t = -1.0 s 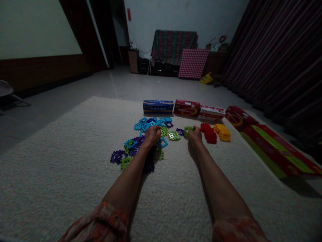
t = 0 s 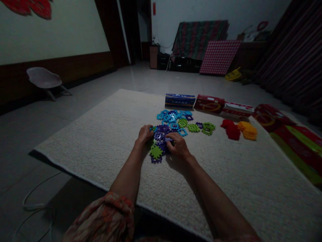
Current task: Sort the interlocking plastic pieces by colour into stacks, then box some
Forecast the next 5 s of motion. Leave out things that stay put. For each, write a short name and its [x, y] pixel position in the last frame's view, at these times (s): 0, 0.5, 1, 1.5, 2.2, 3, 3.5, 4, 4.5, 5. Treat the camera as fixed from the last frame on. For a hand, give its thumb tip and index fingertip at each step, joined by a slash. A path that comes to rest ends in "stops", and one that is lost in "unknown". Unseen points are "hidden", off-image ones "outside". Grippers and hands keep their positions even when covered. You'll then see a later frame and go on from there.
solid green toothed piece: [156, 152] [156, 150] [164, 139] [170, 135] [180, 135] hidden hidden hidden hidden hidden
light blue toothed piece: [154, 129] [156, 129] [156, 126] [164, 127] [177, 129] hidden hidden hidden hidden hidden
green square lattice piece: hidden hidden [152, 143] [152, 143] [152, 143] [152, 143] [152, 144] [161, 136] [193, 135] [195, 132]
left hand: [151, 132]/[153, 127] [153, 132]/[156, 125] [153, 127]/[155, 121] [168, 132]/[171, 130] [173, 127]/[177, 126] [159, 125]/[160, 121] [151, 129]/[151, 125] [156, 126]/[156, 123] [178, 136]/[182, 133] [191, 133]/[195, 128]
right hand: [168, 142]/[164, 138] [156, 156]/[152, 147] [162, 142]/[160, 134] [169, 139]/[169, 129] [176, 135]/[176, 131] [174, 137]/[170, 132] [153, 149]/[151, 143] [163, 141]/[160, 131] [192, 139]/[193, 130] [195, 137]/[195, 128]

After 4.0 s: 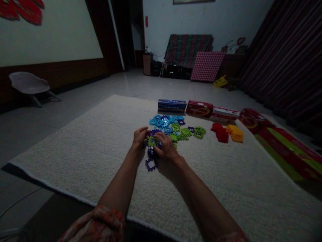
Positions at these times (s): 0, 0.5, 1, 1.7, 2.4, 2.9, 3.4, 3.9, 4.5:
green square lattice piece: [153, 142] [185, 139] [187, 136] [194, 137] hidden hidden hidden hidden hidden
green square frame piece: [173, 147] [173, 147] [175, 147] [177, 146] [173, 145] [191, 136] hidden hidden hidden
left hand: [149, 131]/[149, 128] [171, 141]/[175, 138] [183, 137]/[187, 132] [177, 148]/[179, 147] [170, 147]/[169, 151] [191, 136]/[191, 137] [184, 141]/[186, 141] [177, 135]/[178, 138] [190, 129]/[192, 129]
right hand: [155, 146]/[152, 137] [185, 143]/[185, 135] [187, 141]/[187, 133] [194, 140]/[194, 134] [196, 140]/[198, 133] [203, 138]/[202, 133] [201, 137]/[201, 133] [200, 137]/[199, 133] [201, 129]/[199, 126]

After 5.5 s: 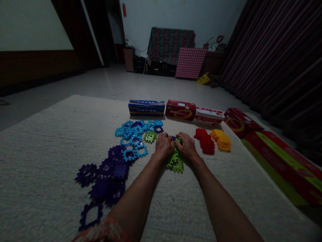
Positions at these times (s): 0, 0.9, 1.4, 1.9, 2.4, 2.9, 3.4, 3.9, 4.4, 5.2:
purple toothed piece: [173, 138] [164, 132] hidden hidden hidden hidden hidden hidden hidden hidden
green triangular piece: hidden hidden hidden hidden hidden [173, 138] [179, 133] [176, 138] stops
left hand: [171, 141]/[172, 141] [159, 132]/[162, 126] [142, 127]/[144, 120] [174, 145]/[178, 143] [168, 140]/[173, 140] [164, 138]/[171, 135] [164, 138]/[170, 135] [161, 136]/[166, 131] [160, 136]/[165, 132] [162, 136]/[167, 133]
right hand: [177, 141]/[175, 136] [177, 142]/[174, 138] [177, 140]/[174, 137] [184, 136]/[182, 130] [186, 135]/[182, 130] [173, 143]/[172, 138] [179, 136]/[179, 133] [181, 149]/[179, 144] [172, 163]/[172, 155] [183, 146]/[182, 145]

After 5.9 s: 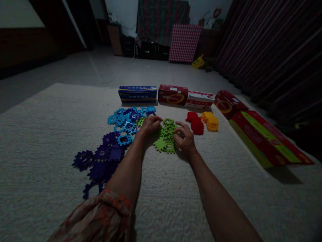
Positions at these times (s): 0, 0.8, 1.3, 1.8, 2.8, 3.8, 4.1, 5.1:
green triangular piece: [169, 122] [169, 122] [169, 122] [168, 118] [172, 116] stops
small green toothed piece: hidden hidden hidden hidden hidden [170, 127] [169, 129] [177, 120]
left hand: [159, 122]/[164, 121] [153, 118]/[157, 114] [160, 124]/[168, 120] [161, 127]/[169, 124] [157, 118]/[161, 115] [159, 119]/[164, 117] [160, 121]/[165, 118] [161, 122]/[166, 120]
right hand: [175, 134]/[174, 132] [169, 138]/[168, 133] [168, 136]/[168, 134] [175, 131]/[173, 130] [177, 117]/[176, 117] [170, 128]/[169, 122] [170, 133]/[169, 126] [175, 125]/[173, 115]

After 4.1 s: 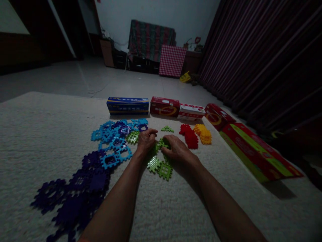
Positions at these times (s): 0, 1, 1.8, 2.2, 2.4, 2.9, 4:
small green toothed piece: [163, 144] [171, 134] [167, 128] [165, 128] [164, 129] hidden [166, 127]
right hand: [164, 148]/[162, 141] [169, 139]/[167, 128] [167, 131]/[165, 125] [167, 132]/[161, 125] [164, 131]/[160, 129] [164, 130]/[162, 132] [169, 131]/[163, 124]

